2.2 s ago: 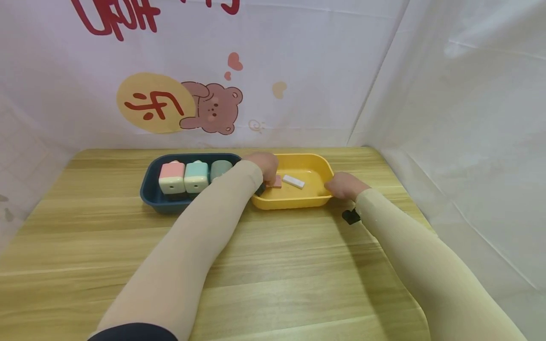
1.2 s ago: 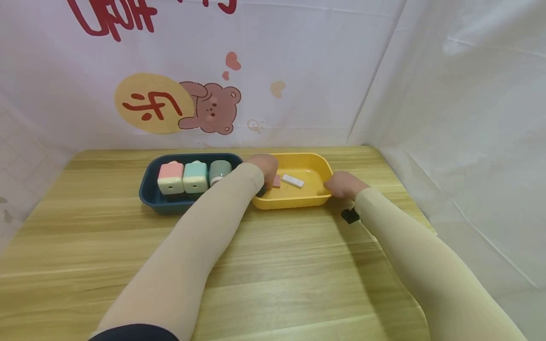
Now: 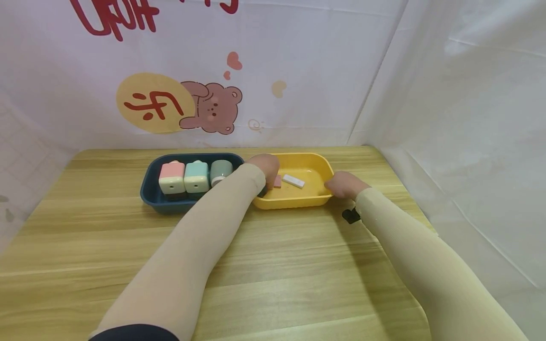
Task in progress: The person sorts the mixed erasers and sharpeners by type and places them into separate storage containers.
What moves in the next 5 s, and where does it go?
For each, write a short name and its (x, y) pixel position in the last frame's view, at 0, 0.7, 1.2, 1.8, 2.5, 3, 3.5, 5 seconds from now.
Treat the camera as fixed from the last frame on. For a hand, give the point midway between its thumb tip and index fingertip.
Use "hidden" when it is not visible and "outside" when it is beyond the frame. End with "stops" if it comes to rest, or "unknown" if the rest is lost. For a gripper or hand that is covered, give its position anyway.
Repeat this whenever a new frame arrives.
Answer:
left hand: (268, 184) (268, 183) (275, 174) (273, 165) (247, 187) (223, 225) (209, 249) (204, 252)

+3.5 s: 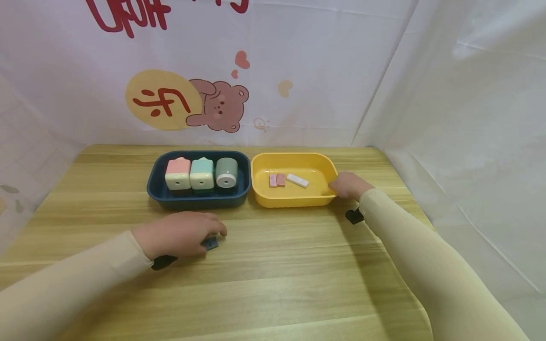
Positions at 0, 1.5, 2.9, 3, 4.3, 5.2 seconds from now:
blue-gray eraser: (209, 243) (209, 242) (213, 238) (213, 238) (227, 223) (245, 188)
left hand: (214, 245) (208, 248) (215, 242) (215, 242) (230, 228) (249, 193)

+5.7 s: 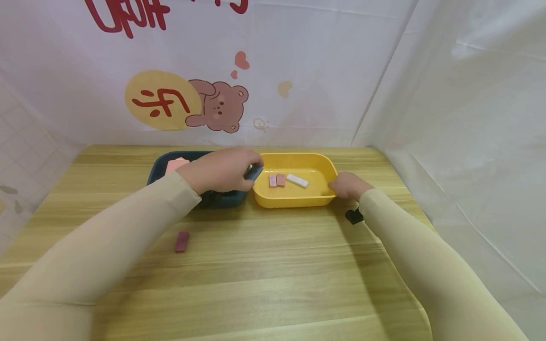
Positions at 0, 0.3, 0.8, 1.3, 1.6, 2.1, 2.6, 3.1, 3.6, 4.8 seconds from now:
blue-gray eraser: (254, 172) (260, 168) (264, 164) (274, 158) (280, 157) (285, 154) (286, 155) (285, 156) (283, 158) hidden
left hand: (257, 177) (262, 172) (267, 167) (275, 163) (280, 161) (287, 157) (287, 159) (285, 161) (284, 160) (273, 173)

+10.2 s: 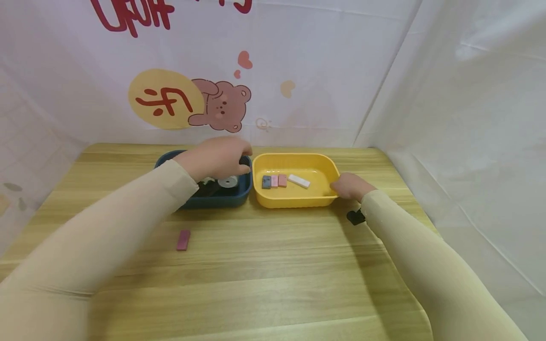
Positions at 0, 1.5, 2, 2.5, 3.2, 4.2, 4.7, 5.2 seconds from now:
dark magenta eraser: (183, 240) (183, 240) (186, 235) (188, 235) (188, 236) (189, 235) (193, 231) (198, 227)
left hand: (249, 164) (202, 228) (188, 243) (187, 245) (186, 245) (187, 242) (193, 238) (199, 233)

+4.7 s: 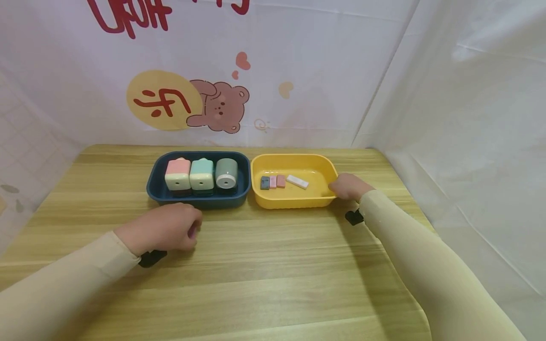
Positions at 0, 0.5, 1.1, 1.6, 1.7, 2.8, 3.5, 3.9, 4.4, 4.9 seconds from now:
dark magenta eraser: (191, 232) (196, 228) (202, 222) (211, 215) (214, 213) (231, 188) (243, 176) (253, 168) (272, 163) (292, 158)
left hand: (191, 239) (197, 234) (205, 228) (214, 220) (216, 218) (233, 197) (244, 183) (255, 177) (272, 172) (288, 164)

